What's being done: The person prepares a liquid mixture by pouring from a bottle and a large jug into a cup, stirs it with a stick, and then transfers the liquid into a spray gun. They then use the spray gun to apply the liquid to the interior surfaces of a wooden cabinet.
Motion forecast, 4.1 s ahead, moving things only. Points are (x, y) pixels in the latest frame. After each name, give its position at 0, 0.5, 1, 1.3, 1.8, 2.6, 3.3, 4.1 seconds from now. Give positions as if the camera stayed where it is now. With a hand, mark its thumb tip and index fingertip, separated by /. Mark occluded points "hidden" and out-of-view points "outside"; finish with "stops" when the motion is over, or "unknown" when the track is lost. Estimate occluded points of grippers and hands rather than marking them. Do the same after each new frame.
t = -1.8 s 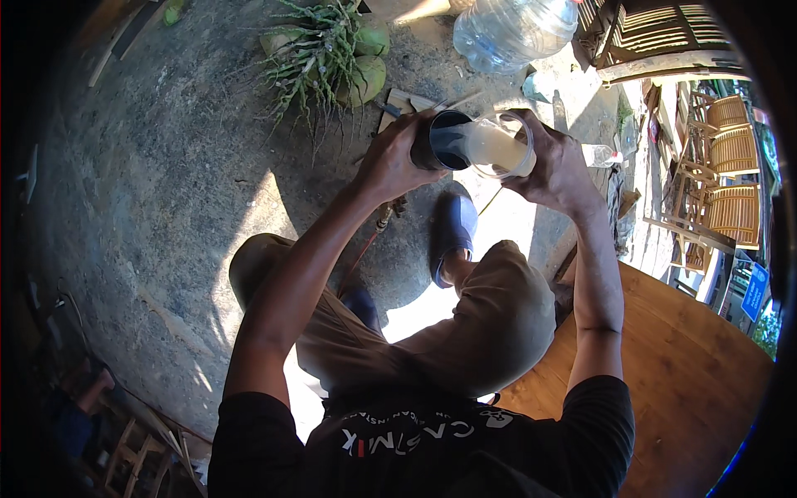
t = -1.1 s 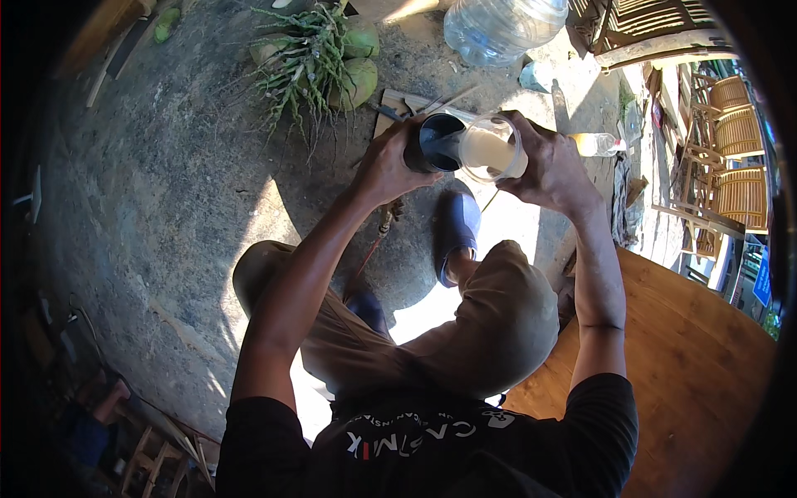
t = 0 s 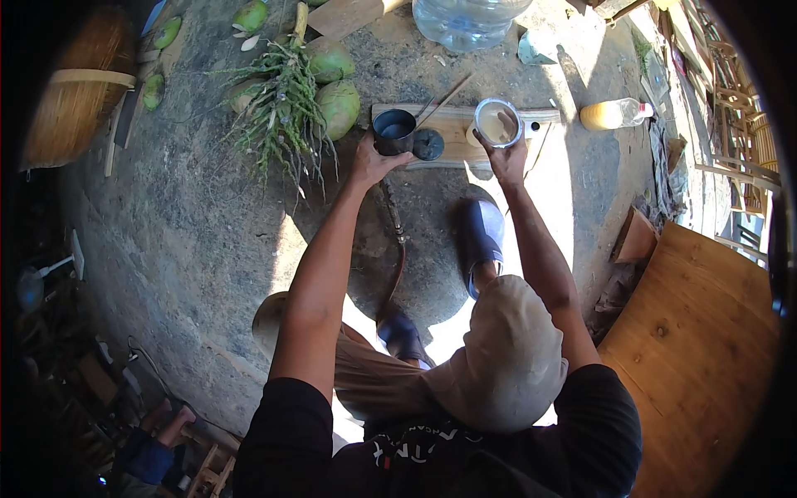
small white bottle: (528, 128) (528, 128) (524, 131) (558, 144) (447, 123) (428, 96) (432, 99) (437, 97)
small black bottle cap: (536, 126) (536, 126) (531, 128) (566, 142) (435, 112) (403, 105) (410, 110) hidden
left hand: (412, 157)/(392, 128) (416, 160)/(389, 128) (415, 158)/(381, 119) (401, 119)/(381, 96) (436, 126)/(444, 99) (411, 113)/(394, 85) (417, 117)/(401, 90) (396, 127)/(403, 100)
right hand: (472, 134)/(504, 111) (490, 164)/(510, 144) (509, 135)/(530, 127) (539, 147)/(555, 142) (438, 138)/(448, 107) (447, 98)/(427, 77) (454, 98)/(431, 80) (455, 104)/(435, 81)

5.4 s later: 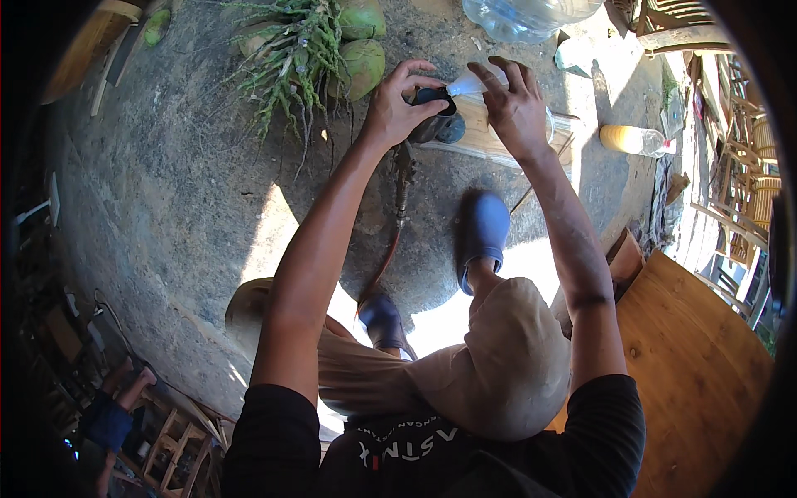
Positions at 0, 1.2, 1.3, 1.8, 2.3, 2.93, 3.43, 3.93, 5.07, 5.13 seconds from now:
spray gun with black paint cup: (431, 120) (431, 120) (431, 120) (431, 120) (431, 120) (416, 113) (413, 128) (452, 148) (419, 138) (418, 138)
small white bottle: (473, 82) (490, 90) (487, 90) (480, 83) (522, 157) (551, 134) stops
small black bottle cap: (442, 93) hidden hidden (480, 79) (547, 154) (563, 134) stops
thin wooden stirring stick: (536, 184) (536, 184) (536, 184) (536, 184) (536, 184) (536, 184) (546, 175) (558, 213) (446, 154) (463, 179)
orange air hose: (385, 264) (385, 264) (385, 264) (385, 264) (385, 264) (385, 264) (377, 268) (370, 273) stops
left hand: (448, 105)/(433, 68) (425, 91)/(451, 74) (429, 97)/(444, 62) (439, 86)/(450, 47) (434, 110)/(426, 52) (434, 135)/(411, 100) (439, 161)/(425, 118) (460, 183)/(442, 116) (437, 168)/(410, 113) (435, 167)/(410, 114)
right hand: (489, 90)/(471, 64) (488, 100)/(479, 70) (486, 101)/(479, 70) (474, 102)/(474, 67) (486, 172)/(503, 133) (532, 137)/(546, 132) (533, 176)/(536, 183) (609, 209)/(603, 195) (496, 153)/(493, 151) (495, 155)/(493, 153)

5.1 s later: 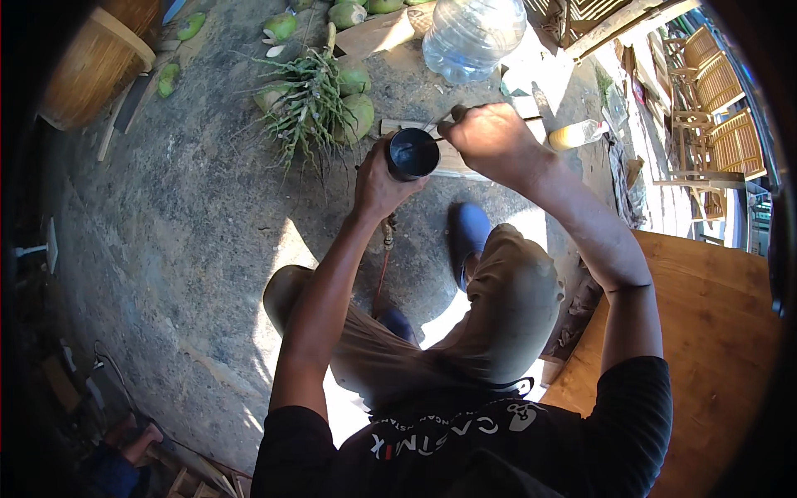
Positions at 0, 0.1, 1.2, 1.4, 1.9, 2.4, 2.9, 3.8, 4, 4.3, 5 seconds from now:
spray gun with black paint cup: (411, 156) (410, 156) (343, 153) (343, 152) (355, 191) (699, 429) hidden outside outside outside (686, 468)
thin wooden stirring stick: (436, 139) (448, 152) (512, 160) (512, 160) hidden hidden hidden hidden hidden hidden hidden
round dark paint cup lid: (428, 156) (428, 156) (428, 156) (425, 153) (481, 100) hidden hidden hidden hidden outside (693, 471)
orange air hose: (381, 276) (381, 276) (382, 276) (379, 279) (468, 401) (546, 496) outside hidden hidden hidden (650, 494)
left hand: (427, 174)/(403, 137) (425, 174)/(403, 138) (376, 170)/(347, 143) (376, 170)/(346, 141) (402, 208)/(360, 159) (668, 428)/(704, 334) unknown
right hand: (465, 145)/(462, 144) (464, 145)/(463, 145) (466, 183)/(474, 177) (412, 169)/(418, 141) (444, 159)/(455, 89) unknown

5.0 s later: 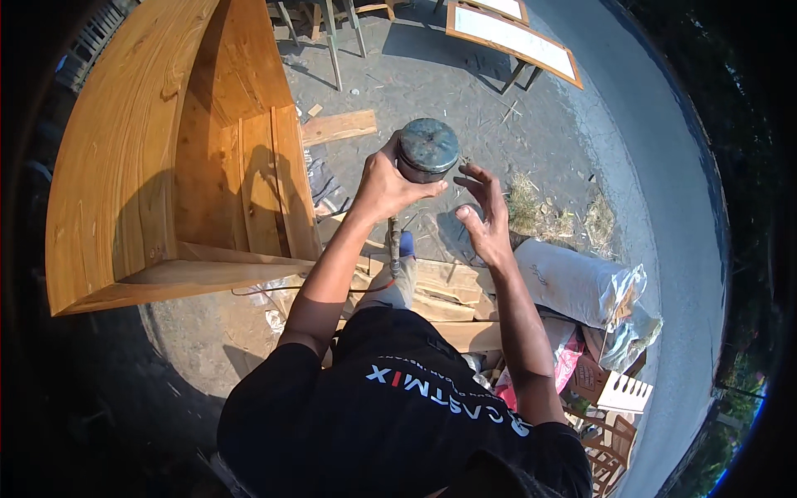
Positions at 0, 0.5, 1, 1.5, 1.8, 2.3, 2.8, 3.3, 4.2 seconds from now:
spray gun with black paint cup: (421, 167) (459, 59) (460, 14) (398, 15) (298, 67) (239, 207) (197, 202) (222, 222) (174, 196)
round dark paint cup lid: (428, 144) outside outside outside (300, 27) (235, 193) (191, 197) (222, 219) (154, 196)
orange air hose: (336, 290) (461, 179) (489, 119) (442, 162) (394, 183) (364, 212) (340, 220) (344, 222) (337, 208)
left hand: (442, 190)/(423, 146) (489, 69)/(446, 43) (493, 154)/(482, 154) (431, 255)/(424, 270) (409, 265)/(412, 277) (376, 250)/(374, 256) (356, 243)/(353, 250) (354, 245)/(354, 252) (347, 240)/(345, 247)
right hand: (445, 213)/(467, 166) (451, 113)/(452, 110) (457, 44)/(460, 58) (402, 46)/(402, 58) (324, 98)/(321, 104) (264, 215)/(269, 213) (223, 220)/(228, 217) (245, 228)/(249, 225) (200, 213)/(206, 207)

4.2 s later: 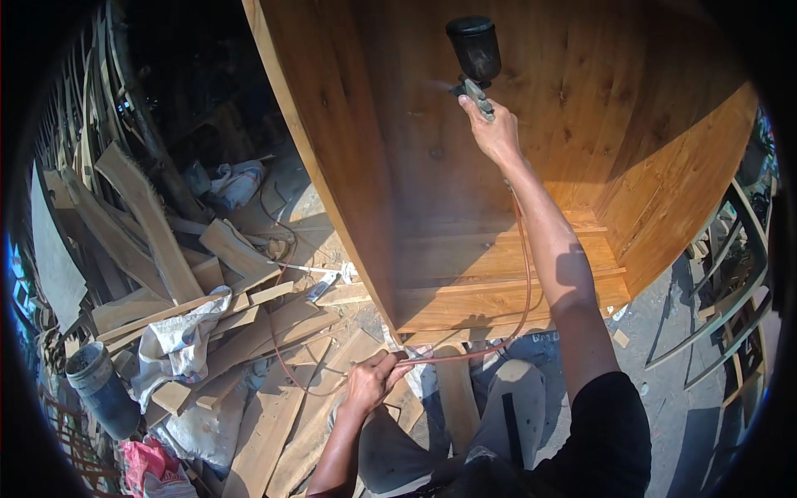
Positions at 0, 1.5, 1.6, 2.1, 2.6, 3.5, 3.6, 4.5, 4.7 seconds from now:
spray gun with black paint cup: (477, 56) (477, 97) (474, 114) (463, 180) (456, 176) (449, 4) outside (454, 25) (447, 61)
round dark paint cup lid: (470, 26) (473, 71) (470, 89) (458, 158) (449, 157) hidden hidden hidden (441, 35)
orange air hose: (467, 355) (455, 366) (453, 369) (447, 383) (452, 384) (468, 335) (470, 326) (452, 327) (449, 341)
left hand: (409, 368)/(399, 363) (391, 388)/(384, 385) (390, 390)/(383, 387) (389, 399)/(381, 398) (389, 399)/(381, 398) (414, 371)/(404, 368) (415, 368)/(405, 365) (390, 385)/(382, 382) (387, 392)/(380, 389)
right hand: (461, 98)/(477, 122) (461, 136)/(470, 150) (461, 154)/(468, 165) (457, 215)/(465, 223) (454, 213)/(463, 222) (432, 35)/(448, 53) (431, 14)/(445, 32) (435, 57)/(450, 77) (434, 103)/(449, 122)

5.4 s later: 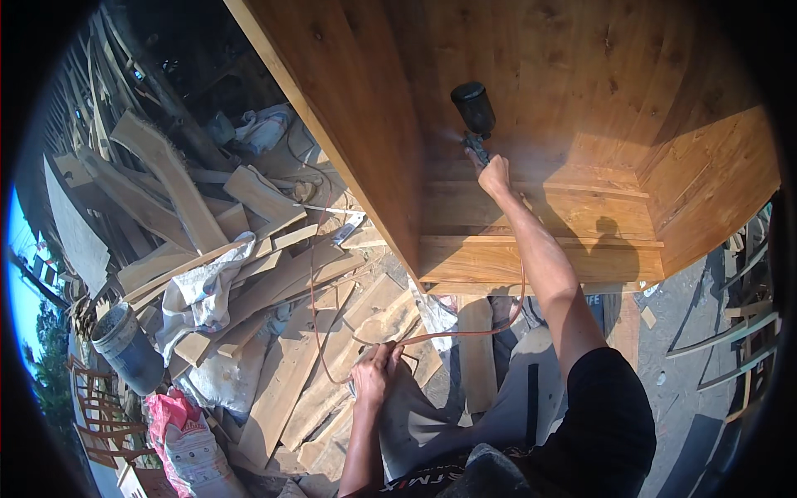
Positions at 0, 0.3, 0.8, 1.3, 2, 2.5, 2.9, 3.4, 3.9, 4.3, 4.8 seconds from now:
spray gun with black paint cup: (474, 115) (474, 137) (458, 78) outside outside outside (452, 42) (456, 115) (455, 147) (453, 82) outside
round dark paint cup lid: (468, 92) (468, 117) (446, 54) hidden hidden hidden (442, 14) (450, 93) (451, 128) (445, 58) hidden
orange air hose: (458, 334) (459, 339) (467, 328) (477, 299) (455, 273) (451, 292) (448, 322) (448, 344) (442, 353) (454, 338) (445, 296)
left hand: (399, 350)/(392, 348) (395, 356)/(388, 353) (401, 349)/(393, 348) (419, 335)/(410, 335) (420, 330)/(411, 328) (396, 342)/(388, 343) (397, 349)/(387, 352) (390, 364)/(381, 365) (384, 371)/(374, 372) (393, 360)/(384, 360) (398, 353)/(390, 349)
right hand: (468, 150)/(478, 160) (466, 168)/(475, 173) (454, 117)/(462, 121) (432, 1)/(445, 9) outside outside/(445, 15) (440, 83)/(454, 99) (445, 152)/(459, 164) (445, 177)/(460, 187) (446, 122)/(458, 133) outside

